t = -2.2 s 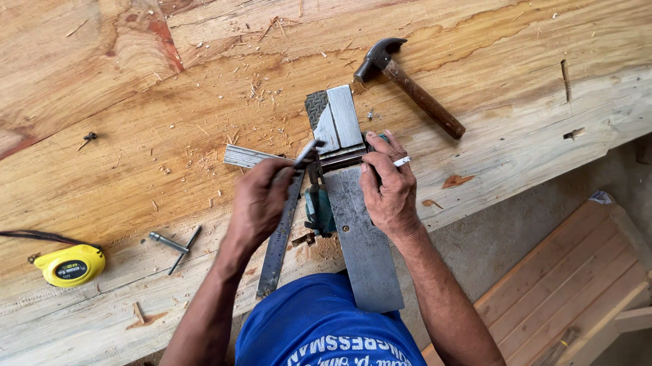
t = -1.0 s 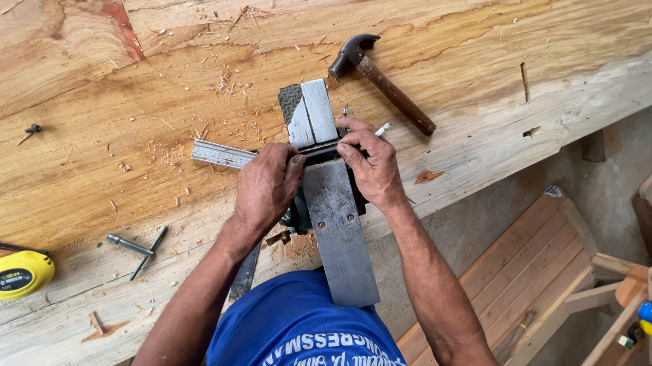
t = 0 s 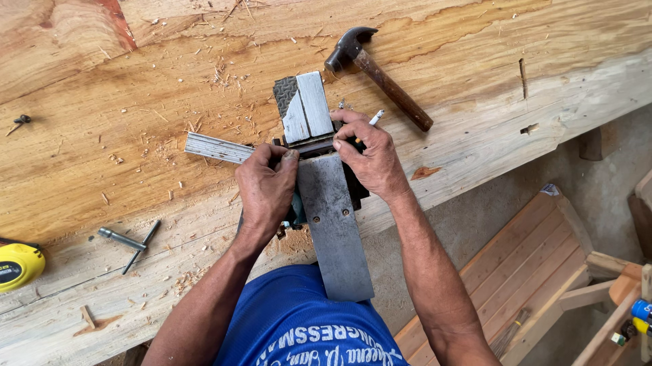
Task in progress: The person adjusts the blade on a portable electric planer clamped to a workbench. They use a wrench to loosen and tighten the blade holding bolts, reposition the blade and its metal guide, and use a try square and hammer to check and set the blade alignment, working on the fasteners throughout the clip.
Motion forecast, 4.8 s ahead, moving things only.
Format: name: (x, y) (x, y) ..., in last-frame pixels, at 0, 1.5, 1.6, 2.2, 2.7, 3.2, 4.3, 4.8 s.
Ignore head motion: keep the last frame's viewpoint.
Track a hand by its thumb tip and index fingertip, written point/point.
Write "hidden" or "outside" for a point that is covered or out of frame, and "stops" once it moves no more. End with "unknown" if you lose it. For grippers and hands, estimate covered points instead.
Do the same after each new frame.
white cigarette: (376, 118) (376, 115) (380, 115) (383, 115) (383, 116) (382, 114) (381, 114) (366, 90)
left hand: (294, 153)/(289, 159) (290, 147)/(286, 154) (291, 147)/(286, 154) (291, 146)/(287, 153) (292, 146)/(288, 153) (292, 145)/(288, 152) (291, 143)/(287, 150) (293, 138)/(288, 144)
right hand: (335, 145)/(338, 143) (334, 139)/(337, 137) (334, 139)/(338, 133) (336, 138)/(340, 121) (337, 137)/(342, 120) (338, 136)/(342, 119) (335, 134)/(342, 114) (318, 142)/(334, 110)

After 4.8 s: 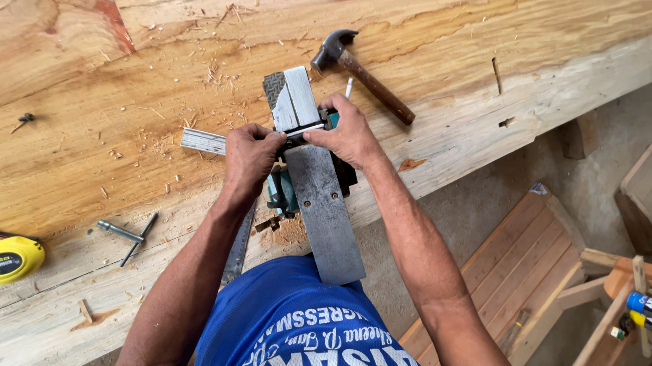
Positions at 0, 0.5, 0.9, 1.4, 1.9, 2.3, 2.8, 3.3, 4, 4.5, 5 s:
planer blade with metal clamp plate: (298, 135) (303, 132) (301, 131) (295, 128) (293, 125) (292, 122) (295, 120) (294, 122) (299, 123) stops
white cigarette: (348, 87) (365, 97) (363, 98) (351, 93) (346, 89) (343, 91) (342, 90) (342, 91) (341, 92) (343, 90) (347, 92)
right hand: (306, 137)/(321, 108) (323, 118)/(325, 90) (325, 106)/(325, 84) (303, 130)/(316, 102) (295, 121)/(315, 96) (294, 126)/(315, 100) (294, 128)/(314, 105) (294, 130)/(313, 105) (293, 130)/(314, 106) (295, 128)/(315, 104) (298, 126)/(317, 100)

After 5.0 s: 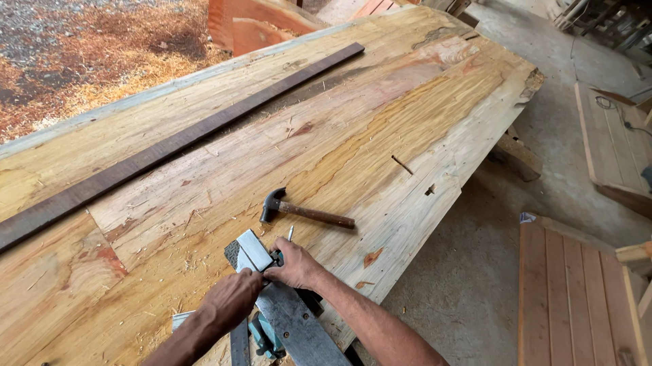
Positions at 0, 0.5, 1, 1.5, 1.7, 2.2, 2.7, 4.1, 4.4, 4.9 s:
white cigarette: (290, 234) (292, 233) (291, 232) (291, 233) (291, 233) (291, 237) (291, 237) (268, 247) stops
right hand: (262, 276)/(272, 249) (261, 277)/(272, 249) (260, 276)/(273, 249) (264, 276)/(273, 250) (262, 277)/(271, 250) (262, 280)/(273, 255) (263, 281)/(272, 255) (277, 273)/(276, 267) stops

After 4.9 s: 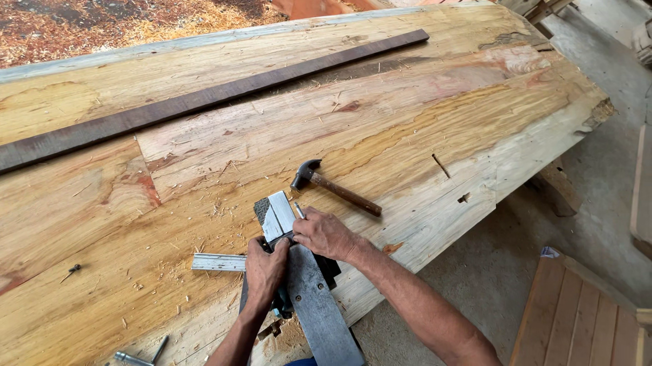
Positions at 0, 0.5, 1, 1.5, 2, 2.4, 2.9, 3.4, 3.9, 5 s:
white cigarette: (300, 210) (295, 215) (295, 210) (304, 209) (307, 209) (315, 214) (317, 215) (346, 230) (345, 225) (334, 222)
left hand: (285, 239)/(263, 240) (284, 240)/(263, 241) (284, 239)/(263, 241) (278, 248)/(258, 239) (275, 249)/(274, 247) (287, 246)/(277, 247) (229, 239)/(233, 241) (86, 262)/(77, 266) (86, 263)/(86, 258) (280, 246)/(281, 241)
right hand: (297, 240)/(302, 232) (295, 238)/(300, 234) (298, 237)/(302, 232) (297, 236)/(301, 233) (296, 236)/(300, 230) (300, 238)/(303, 233) (299, 239)/(303, 236) (318, 236)/(312, 224) (313, 239)/(318, 218) (297, 239)/(311, 220)

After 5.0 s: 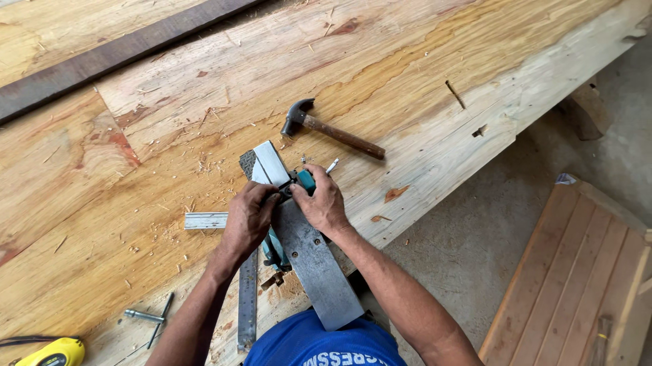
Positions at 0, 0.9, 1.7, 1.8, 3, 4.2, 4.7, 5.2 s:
planer blade with metal clamp plate: (284, 192) (278, 189) (268, 198) (266, 199) (268, 176) (262, 181) (257, 185) (256, 187)
white cigarette: (332, 167) (324, 166) (316, 175) (315, 175) (293, 142) hidden (260, 146) (259, 146)
left hand: (275, 197)/(276, 191) (276, 193)/(275, 182) (269, 199)/(264, 203) (267, 201)/(261, 202) (267, 184)/(254, 185) (262, 179)/(258, 173) (263, 183)/(253, 184) (260, 184)/(251, 189)
right hand: (293, 188)/(307, 166) (288, 189)/(305, 167) (280, 197)/(293, 175) (279, 196)/(291, 175) (257, 175)/(260, 154) (264, 180)/(262, 175) (266, 185)/(263, 179) (266, 186)/(262, 179)

